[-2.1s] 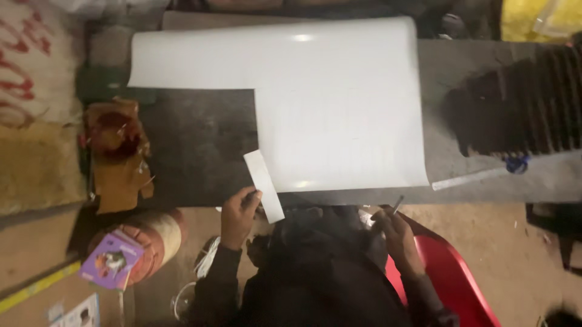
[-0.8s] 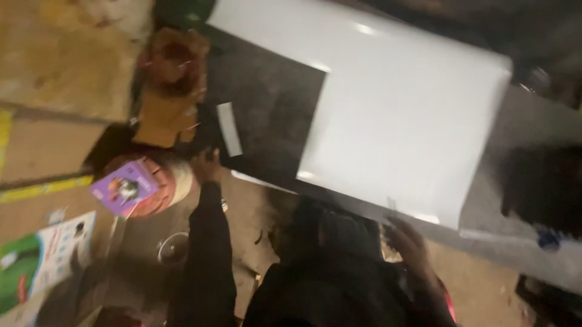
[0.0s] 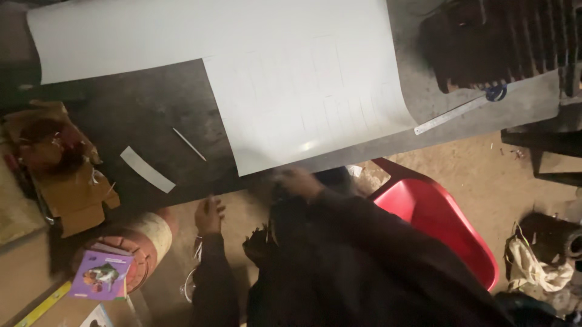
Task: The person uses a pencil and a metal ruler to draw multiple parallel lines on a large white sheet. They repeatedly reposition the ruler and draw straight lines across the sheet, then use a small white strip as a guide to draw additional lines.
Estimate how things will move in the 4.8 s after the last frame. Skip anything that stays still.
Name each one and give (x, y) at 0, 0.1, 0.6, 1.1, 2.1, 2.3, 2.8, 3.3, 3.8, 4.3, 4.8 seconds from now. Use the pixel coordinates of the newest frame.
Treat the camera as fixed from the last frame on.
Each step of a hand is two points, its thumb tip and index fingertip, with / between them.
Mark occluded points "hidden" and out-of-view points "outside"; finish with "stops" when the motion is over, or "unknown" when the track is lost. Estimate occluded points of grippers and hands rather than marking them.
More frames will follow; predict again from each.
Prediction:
pencil: (189, 144) (189, 144) (189, 144) (185, 144) (167, 183) (228, 185) (437, 142) (360, 146) (285, 150) (210, 153) (287, 176)
metal ruler: (480, 102) (480, 102) (480, 102) (480, 102) (480, 102) (480, 102) (478, 119) (469, 139) (399, 199) (300, 123) (302, 119)
large white sheet: (277, 59) (277, 59) (271, 59) (293, 54) (260, 75) (267, 69) stops
left hand: (211, 189)/(213, 187) (215, 174)/(216, 173) (237, 146)/(232, 154) (202, 144)/(190, 154) (163, 199)/(163, 192) (203, 193)/(204, 185) (280, 150)/(294, 126) (308, 136)/(325, 110) (305, 121)/(325, 107) (298, 108)/(310, 96) (293, 128)/(328, 121)
right hand: (268, 175)/(268, 175) (306, 160)/(306, 166) (322, 112)/(340, 112) (363, 144)/(369, 148) (309, 167)/(333, 170) (243, 185)/(251, 174) (431, 119)/(448, 135) (440, 148)/(441, 160) (326, 223)/(330, 221) (201, 139)/(206, 142) (272, 157)/(306, 158)

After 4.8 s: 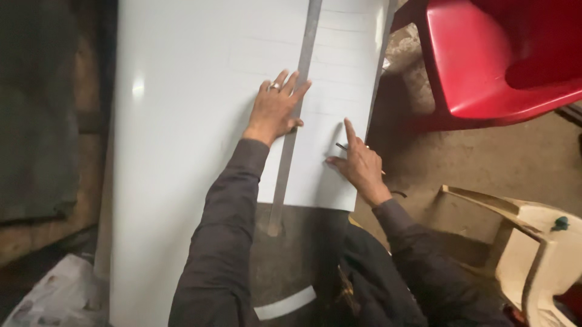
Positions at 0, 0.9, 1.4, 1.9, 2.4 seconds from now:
pencil: (358, 158) (344, 161) hidden hidden hidden
metal ruler: (296, 114) (297, 26) (296, 76) (299, 70) (311, 53)
left hand: (303, 124)/(312, 77) (316, 38)/outside (311, 53)/(303, 22) (295, 157)/(282, 157) (311, 142)/(294, 132)
right hand: (326, 162)/(345, 122) (324, 175)/(345, 137) (289, 180)/(298, 158) (303, 180)/(313, 168) (310, 179)/(318, 169)

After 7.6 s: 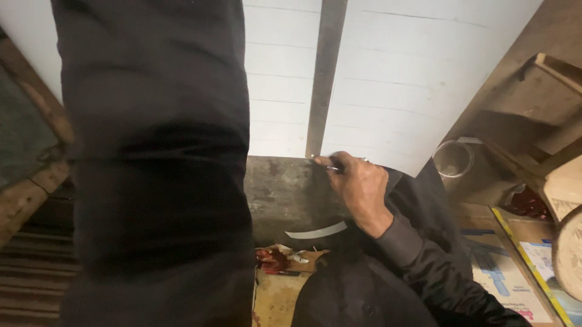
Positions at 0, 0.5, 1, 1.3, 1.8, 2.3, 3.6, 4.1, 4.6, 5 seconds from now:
pencil: (336, 170) (337, 171) (347, 167) (347, 163) (346, 162) (345, 162) (421, 100) outside outside hidden
metal ruler: (328, 45) (329, 45) outside outside outside outside hidden hidden outside outside
right hand: (323, 161)/(335, 159) (321, 160)/(337, 161) (326, 156)/(334, 156) (324, 156)/(334, 153) (320, 154)/(332, 151) (318, 153)/(331, 152) (428, 111)/(399, 96) outside outside unknown

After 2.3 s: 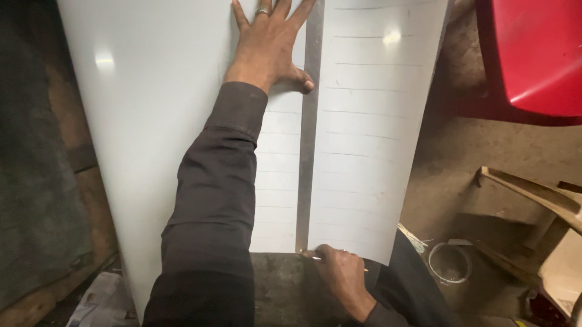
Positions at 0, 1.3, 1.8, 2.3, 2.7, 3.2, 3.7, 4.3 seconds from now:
pencil: (333, 262) (374, 206) (502, 178) (382, 8) outside outside outside outside
metal ruler: (310, 95) hidden hidden (318, 99) (319, 106) (320, 104) stops
right hand: (308, 254)/(320, 254) (380, 213)/(359, 203) (484, 168)/(477, 148) outside outside outside outside outside

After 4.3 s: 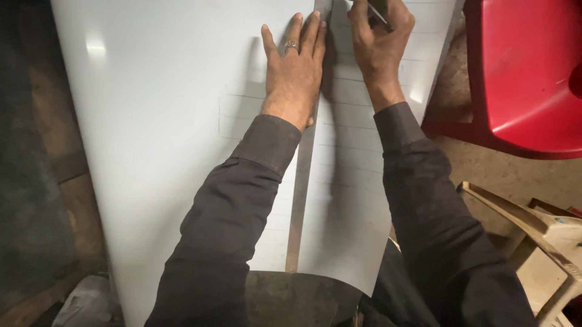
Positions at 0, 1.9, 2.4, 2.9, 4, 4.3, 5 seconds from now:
pencil: (375, 13) (352, 49) (334, 201) (332, 201) (360, 279) (364, 276) (362, 274)
metal ruler: (309, 132) (306, 137) (307, 137) (301, 168) (294, 228) (295, 225) (297, 197)
left hand: (304, 126)/(320, 26) (302, 93)/(316, 29) (298, 113)/(315, 29) (301, 133)/(311, 116) (282, 253)/(302, 197) (282, 256)/(302, 198) (291, 262)/(298, 197)
right hand: outside (342, 51)/(348, 57) (299, 212)/(325, 197) (298, 217)/(322, 204) (343, 277)/(351, 281) (344, 277)/(356, 279) (343, 276)/(355, 277)

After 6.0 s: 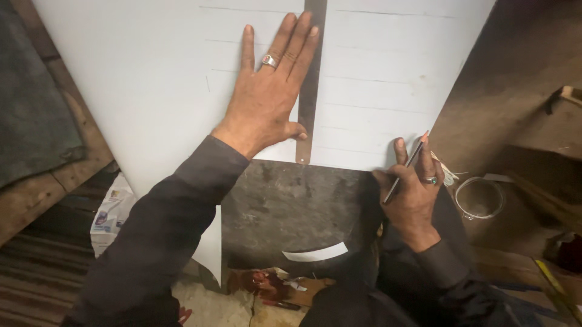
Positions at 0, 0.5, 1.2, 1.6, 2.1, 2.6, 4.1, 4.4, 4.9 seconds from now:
pencil: (406, 168) (408, 167) (368, 157) (365, 131) outside (365, 42) (394, 97) (390, 98) (493, 75)
metal ruler: (313, 64) (311, 63) (317, 65) (320, 39) (322, 1) (323, 8) outside (272, 5) (289, 10)
left hand: (305, 144)/(312, 33) (303, 141)/(313, 30) (303, 139)/(317, 25) (305, 137)/(319, 25) (303, 136)/(316, 25) (304, 137)/(318, 28) (304, 152)/(316, 49) (285, 171)/(247, 131) (264, 164)/(250, 167)
right hand: (376, 170)/(393, 170) (377, 169)/(394, 167) (345, 167)/(352, 152) (354, 144)/(357, 123) outside (352, 25)/(353, 20) (367, 106)/(378, 90) (364, 106)/(376, 91) (458, 66)/(495, 57)

